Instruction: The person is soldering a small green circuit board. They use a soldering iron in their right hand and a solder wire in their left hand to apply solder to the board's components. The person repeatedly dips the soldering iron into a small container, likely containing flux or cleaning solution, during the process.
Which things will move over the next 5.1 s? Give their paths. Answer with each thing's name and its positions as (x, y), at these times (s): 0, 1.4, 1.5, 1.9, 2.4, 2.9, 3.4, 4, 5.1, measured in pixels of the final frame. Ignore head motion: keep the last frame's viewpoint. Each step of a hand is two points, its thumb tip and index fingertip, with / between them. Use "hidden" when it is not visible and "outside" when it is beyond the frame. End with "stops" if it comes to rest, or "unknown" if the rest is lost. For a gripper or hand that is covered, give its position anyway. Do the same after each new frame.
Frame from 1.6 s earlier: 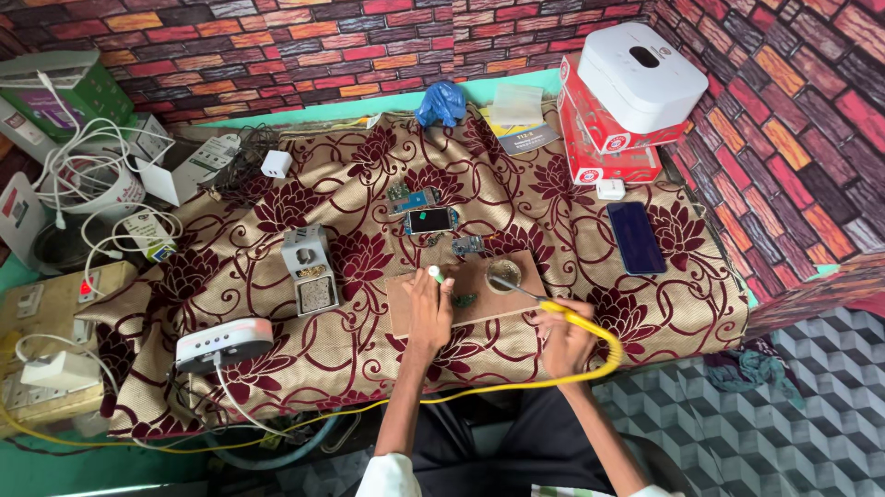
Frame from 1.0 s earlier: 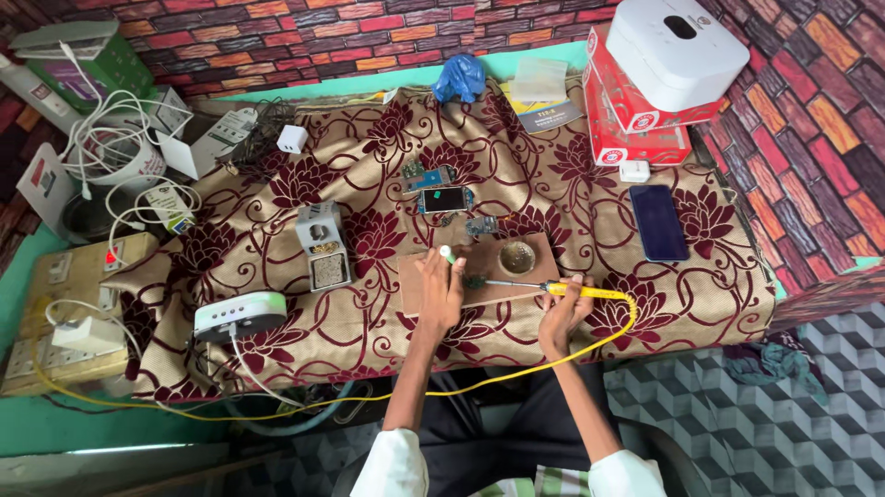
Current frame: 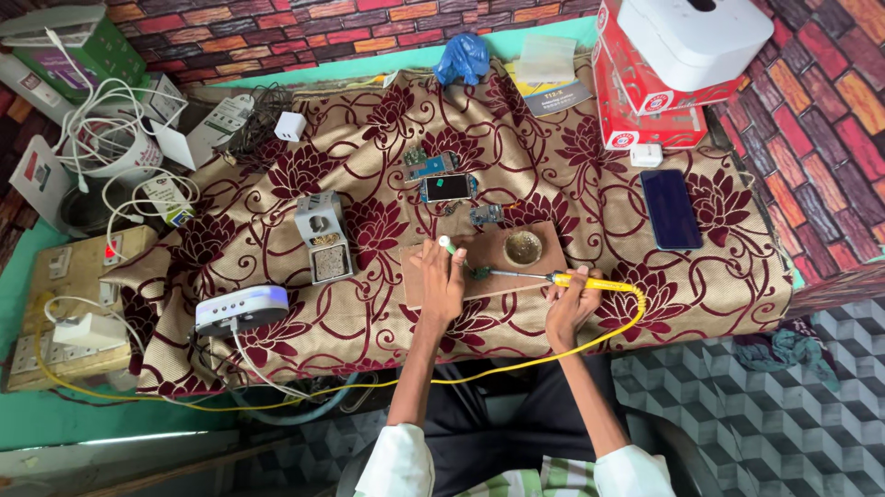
yellow soldering iron: (567, 280) (554, 270) (546, 265) (535, 245) (531, 239) (528, 236) (535, 247) (524, 253) (618, 344)
green solder wire tube with white cap: (449, 246) (451, 245) (450, 244) (443, 250) (450, 270) (452, 248) stops
left hand: (460, 249)/(459, 250) (459, 249)/(467, 243) (460, 250)/(467, 244) (461, 259)/(459, 247) (456, 273)/(462, 266) (451, 264)/(462, 252) (453, 269)/(461, 247) (454, 268)/(460, 250) (454, 251)/(466, 251)
right hand: (582, 270)/(573, 278) (555, 255)/(557, 273) (543, 252)/(547, 267) (517, 238)/(533, 255) (514, 232)/(530, 247) (512, 230)/(528, 245) (515, 240)/(528, 252) (504, 252)/(514, 254) (608, 337)/(623, 333)

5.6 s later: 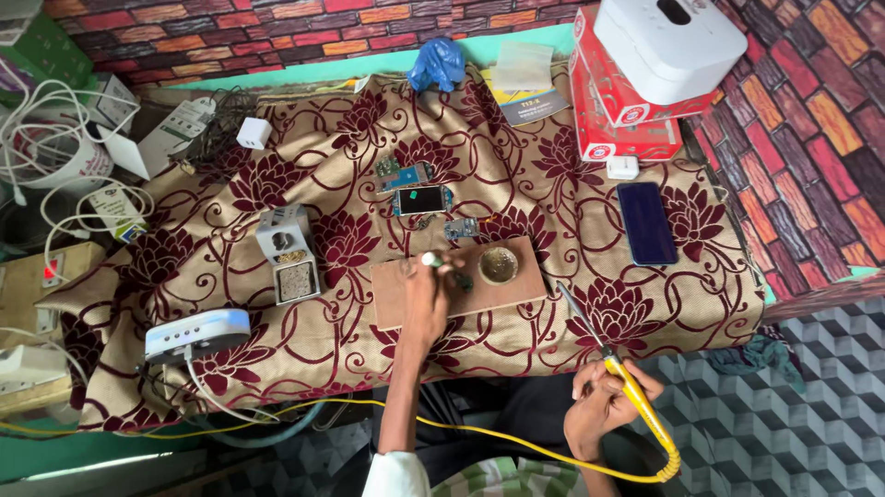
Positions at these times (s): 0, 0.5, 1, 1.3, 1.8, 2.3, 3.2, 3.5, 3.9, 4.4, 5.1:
yellow soldering iron: (619, 374) (590, 393) (604, 399) (615, 397) (618, 397) (609, 395) (566, 367) (539, 288) (540, 292) (541, 294) (517, 274)
green solder wire tube with white cap: (434, 261) (424, 284) (425, 283) (423, 288) stops
left hand: (432, 276)/(445, 261) (433, 288)/(440, 281) (434, 287)/(441, 278) (429, 295)/(438, 287) (420, 293)/(427, 274) (419, 288)/(429, 280) (417, 293)/(424, 278) (416, 299)/(425, 283) (417, 291)/(425, 283) stops
right hand: (616, 373)/(626, 368) (588, 389)/(602, 385) (603, 393)/(616, 395) (615, 397)/(625, 398) (613, 399)/(627, 396) (610, 396)/(620, 392) (583, 365)/(571, 359) (554, 277)/(540, 285) (552, 279)/(542, 289) (555, 280)/(543, 289) (503, 262)/(502, 277)

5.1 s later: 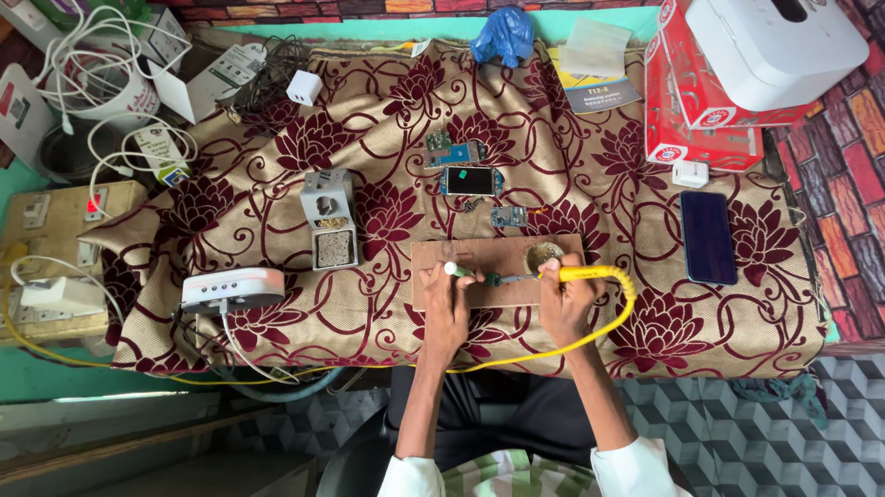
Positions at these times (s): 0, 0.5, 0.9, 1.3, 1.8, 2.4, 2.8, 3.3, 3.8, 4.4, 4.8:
yellow soldering iron: (567, 273) (548, 253) (568, 270) (649, 292) (636, 298) (622, 286) (613, 277) (627, 289) (622, 298) (605, 303) (622, 297)
right hand: (554, 258)/(549, 274) (530, 246)/(535, 251) (551, 261)/(549, 266) (676, 297)/(648, 286) (658, 297)/(639, 294) (636, 282)/(622, 279) (624, 273)/(608, 275) (645, 286)/(625, 283) (635, 294)/(620, 291) (614, 298)/(602, 292) (628, 293)/(620, 289)

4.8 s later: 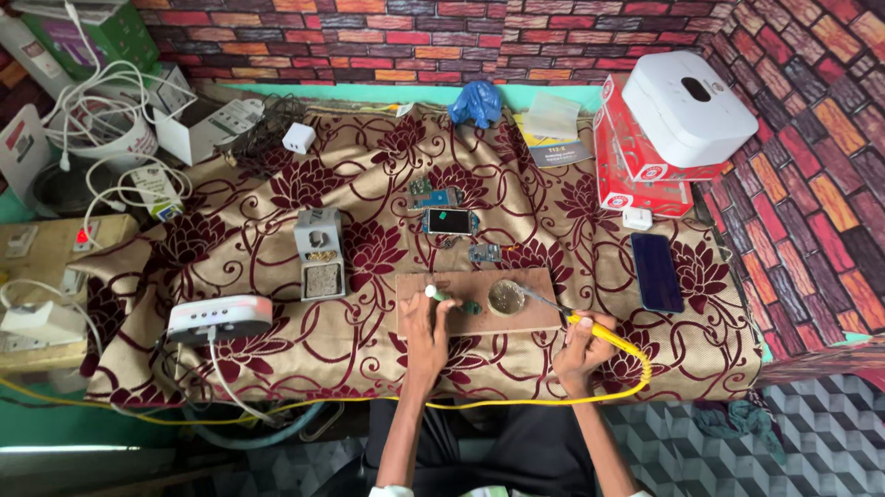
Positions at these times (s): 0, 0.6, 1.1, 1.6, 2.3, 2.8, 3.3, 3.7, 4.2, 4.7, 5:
yellow soldering iron: (582, 323) (578, 308) (565, 344) (556, 336) (556, 334) (552, 332) (528, 311) (520, 298) (516, 289) (509, 286) (509, 290)
right hand: (586, 319)/(580, 316) (579, 307)/(578, 299) (594, 340)/(569, 340) (580, 333)/(559, 333) (572, 327)/(555, 330) (567, 321)/(550, 331) (523, 300)/(523, 309) (503, 294)/(507, 298) (499, 284)/(507, 290) (497, 293)/(505, 281) (496, 295)/(504, 277)

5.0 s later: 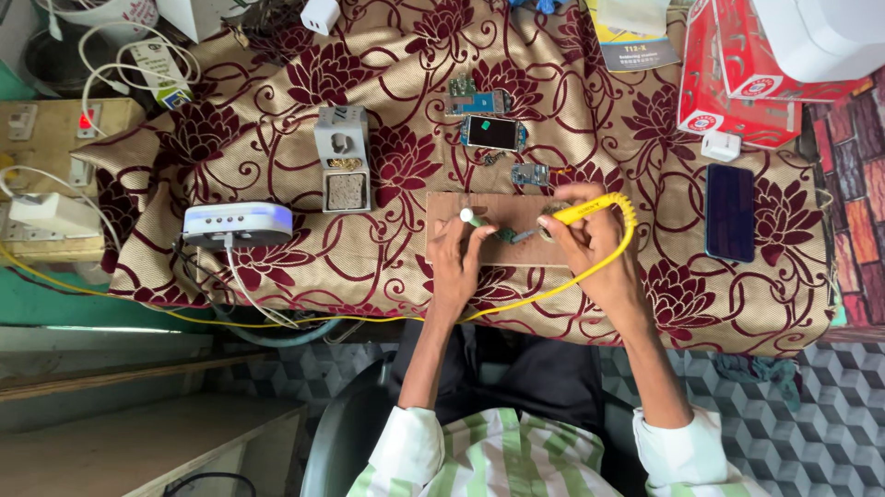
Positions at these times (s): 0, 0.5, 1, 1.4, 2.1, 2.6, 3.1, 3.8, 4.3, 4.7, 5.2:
yellow soldering iron: (564, 217) (566, 216) (568, 202) (571, 215) (578, 219) (573, 218) (564, 215) (573, 225) (734, 291) (625, 272) (610, 273)
right hand: (548, 222)/(560, 200) (563, 208)/(572, 209) (553, 197)/(569, 206) (553, 215)/(562, 217) (564, 216)/(576, 214) (561, 220)/(571, 215) (550, 219)/(558, 212) (557, 220)/(568, 222) (760, 299)/(742, 295) (616, 279)/(626, 271) (606, 275)/(613, 264)

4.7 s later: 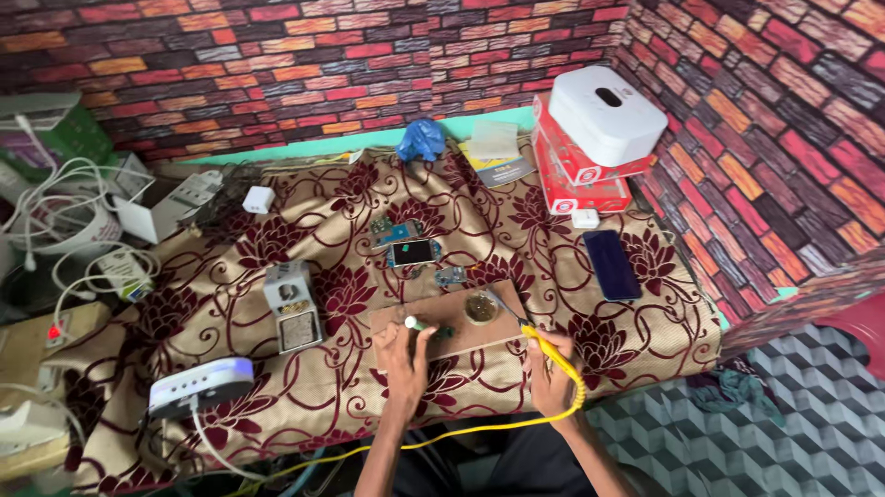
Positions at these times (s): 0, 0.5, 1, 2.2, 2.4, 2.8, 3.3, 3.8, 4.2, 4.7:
yellow soldering iron: (538, 340) (528, 344) (586, 338) (528, 343) (527, 347) (531, 340) (528, 336) (483, 306) (486, 293) (478, 299)
right hand: (533, 347)/(539, 338) (525, 346)/(529, 337) (604, 336)/(586, 346) (542, 337)/(533, 347) (541, 339)/(536, 347) (543, 334)/(536, 343) (538, 328)/(534, 337) (472, 306)/(482, 307) (471, 304)/(478, 295) (468, 307)/(476, 301)

